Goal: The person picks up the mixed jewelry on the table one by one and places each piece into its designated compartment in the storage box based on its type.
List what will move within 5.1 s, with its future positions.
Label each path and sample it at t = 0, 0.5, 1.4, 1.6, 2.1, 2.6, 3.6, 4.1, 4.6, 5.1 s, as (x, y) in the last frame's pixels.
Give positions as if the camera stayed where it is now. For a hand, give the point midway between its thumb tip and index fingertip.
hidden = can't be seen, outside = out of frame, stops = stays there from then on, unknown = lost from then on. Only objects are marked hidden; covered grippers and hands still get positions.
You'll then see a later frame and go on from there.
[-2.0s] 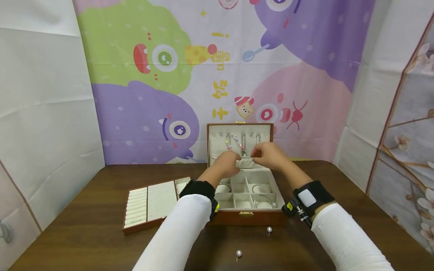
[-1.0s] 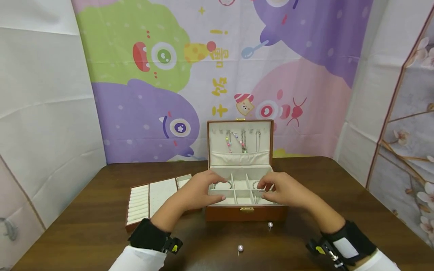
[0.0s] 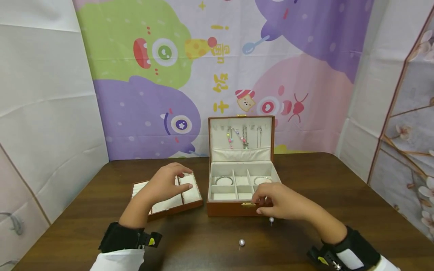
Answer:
pearl stud earring: (241, 243) (241, 243) (240, 243) (238, 243) (237, 242) (215, 216) (171, 193) hidden hidden hidden
left hand: (190, 177) (165, 171) (136, 191) stops
right hand: (252, 205) (245, 219) (235, 235) (235, 239) (233, 239) (212, 215) (171, 192) (173, 191) (173, 193) (173, 196)

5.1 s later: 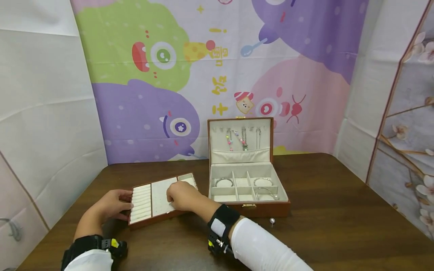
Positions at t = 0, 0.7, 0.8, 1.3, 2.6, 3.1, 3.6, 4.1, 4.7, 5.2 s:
pearl stud earring: (272, 221) hidden hidden hidden hidden (256, 222) (230, 209) (192, 196) (175, 193) (176, 199)
right hand: (173, 198) (179, 195) (184, 199) (216, 213) (267, 220) (255, 219) (226, 207) (192, 194) (173, 190) (177, 194)

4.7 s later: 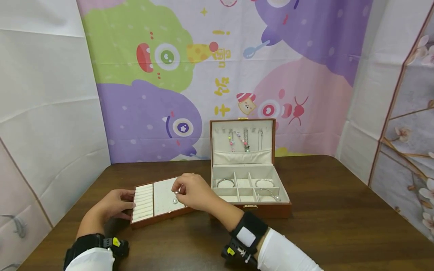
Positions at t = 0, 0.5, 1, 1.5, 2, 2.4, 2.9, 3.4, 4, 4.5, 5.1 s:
pearl stud earring: (175, 201) (175, 201) (175, 201) (175, 201) (175, 201) (175, 201) (175, 201) (175, 201) (164, 190) (175, 182) (200, 177)
pearl stud earring: (177, 193) (178, 199) (179, 200) (179, 201) (179, 203) (179, 203) (179, 203) (179, 203) (169, 193) (182, 186) (207, 181)
brown jewelry tray with cream lining: (168, 198) (168, 198) (168, 198) (168, 198) (168, 198) (168, 198) (168, 198) (163, 198) (157, 186) (169, 177) (192, 172)
left hand: (138, 196) (138, 196) (138, 196) (138, 197) (138, 197) (134, 196) (137, 198) (133, 198) (126, 185) (135, 175) (158, 166)
right hand: (176, 190) (179, 194) (181, 196) (180, 199) (182, 192) (189, 186) (192, 189) (191, 189) (196, 180) (205, 168) (227, 164)

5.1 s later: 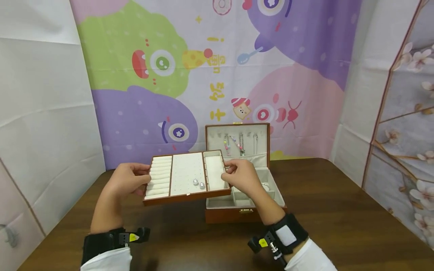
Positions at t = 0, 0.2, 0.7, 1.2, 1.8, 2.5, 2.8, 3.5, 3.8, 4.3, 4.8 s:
pearl stud earring: (195, 181) (205, 180) (226, 181) (246, 184) (256, 189) (251, 189) (251, 191) (250, 195) stops
pearl stud earring: (202, 185) (211, 184) (232, 184) (252, 188) (262, 192) (257, 192) (257, 194) (256, 198) stops
brown jewelry tray with cream lining: (188, 176) (197, 175) (218, 175) (238, 178) (248, 182) (244, 186) stops
left hand: (153, 171) (162, 171) (182, 168) (202, 171) (212, 175) (211, 182) (208, 184) (210, 174) (205, 151) (203, 129) (208, 129)
right hand: (222, 168) (230, 168) (249, 169) (267, 173) (274, 178) (270, 181) (271, 183) (270, 175) (269, 156) (268, 129) (263, 127)

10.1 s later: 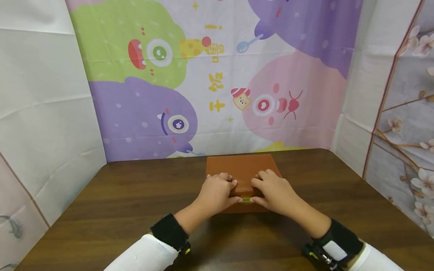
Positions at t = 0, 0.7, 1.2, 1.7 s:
left hand: (236, 188) (205, 165) (211, 172) (211, 172)
right hand: (249, 192) (271, 159) (269, 172) (267, 173)

